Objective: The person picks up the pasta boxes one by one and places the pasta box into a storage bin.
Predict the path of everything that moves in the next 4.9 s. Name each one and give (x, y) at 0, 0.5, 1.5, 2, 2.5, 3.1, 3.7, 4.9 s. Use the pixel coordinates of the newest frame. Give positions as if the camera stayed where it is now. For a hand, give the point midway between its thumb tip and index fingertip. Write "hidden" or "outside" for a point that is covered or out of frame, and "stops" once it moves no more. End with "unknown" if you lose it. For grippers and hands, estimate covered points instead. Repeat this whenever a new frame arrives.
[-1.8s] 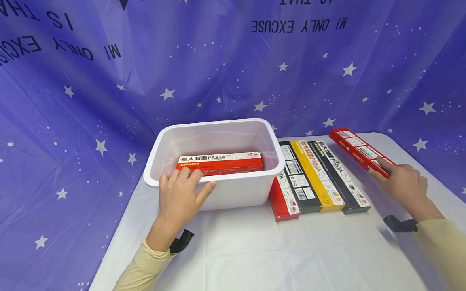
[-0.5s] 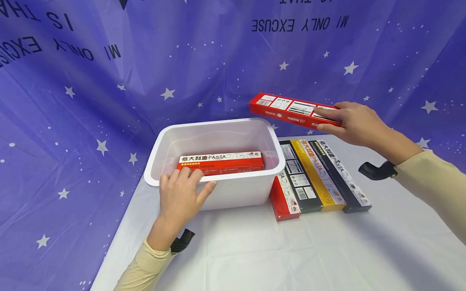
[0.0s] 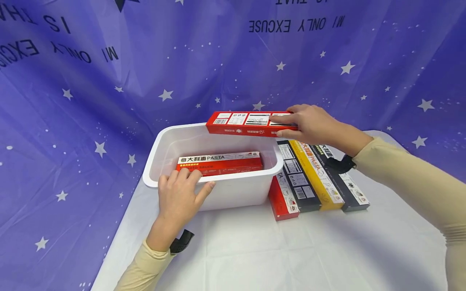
red pasta box: (252, 124) (230, 135) (208, 148) (211, 150) (210, 150) (217, 156) stops
right hand: (275, 128) (250, 136) (218, 146) (222, 148) (223, 149) (227, 145) (230, 138) (306, 154)

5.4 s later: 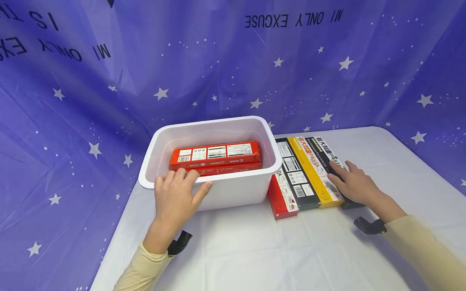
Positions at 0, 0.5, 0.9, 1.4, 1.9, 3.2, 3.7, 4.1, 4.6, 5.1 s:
black pasta box: (328, 160) (328, 160) (330, 165) (331, 164) (342, 164) (341, 161) (335, 142) (316, 120) (285, 108) (255, 110)

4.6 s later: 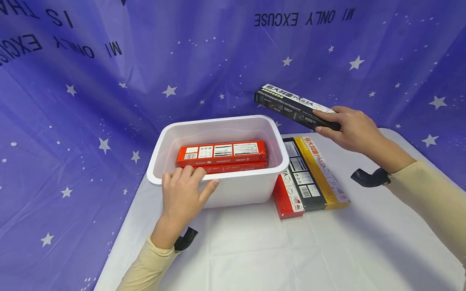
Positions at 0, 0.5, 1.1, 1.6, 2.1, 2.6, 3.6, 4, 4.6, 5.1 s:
black pasta box: (299, 108) (266, 111) (228, 126) (216, 136) (211, 141) (212, 140) (214, 142) (215, 144) (222, 147) (222, 147)
right hand: (315, 121) (284, 121) (250, 131) (234, 138) (227, 141) (229, 141) (232, 141) (234, 143) (235, 139) (238, 137)

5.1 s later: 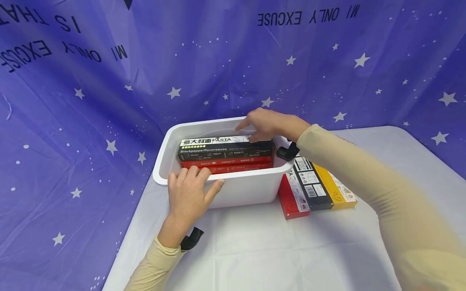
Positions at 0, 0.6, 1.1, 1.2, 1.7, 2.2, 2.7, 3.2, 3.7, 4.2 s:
yellow pasta box: (335, 188) (335, 188) (335, 188) (335, 188) (335, 188) (335, 188) (329, 165) (330, 164) (333, 162) (336, 162)
right hand: (242, 137) (265, 138) (298, 140) (304, 142) (326, 154) (326, 175) (322, 183) (327, 181) (338, 181) (345, 181)

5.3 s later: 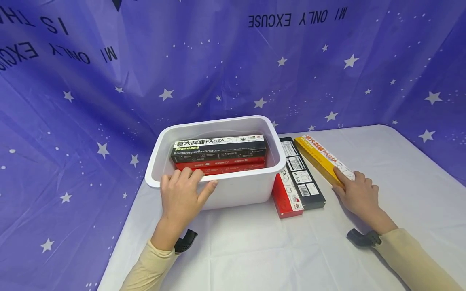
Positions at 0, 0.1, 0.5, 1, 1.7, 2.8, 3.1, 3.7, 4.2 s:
yellow pasta box: (326, 162) (327, 162) (331, 153) (325, 122) (293, 106) (217, 136) (206, 153) (215, 163) (223, 165)
right hand: (335, 178) (336, 177) (341, 168) (342, 136) (312, 116) (242, 140) (231, 153) (232, 164) (232, 167)

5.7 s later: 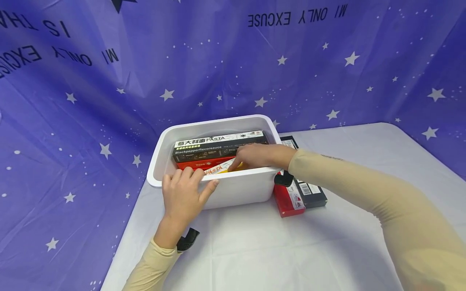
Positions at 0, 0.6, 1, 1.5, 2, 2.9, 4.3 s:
right hand: (233, 174) (234, 176) (234, 177) (234, 169) (241, 154) (309, 152) (299, 181)

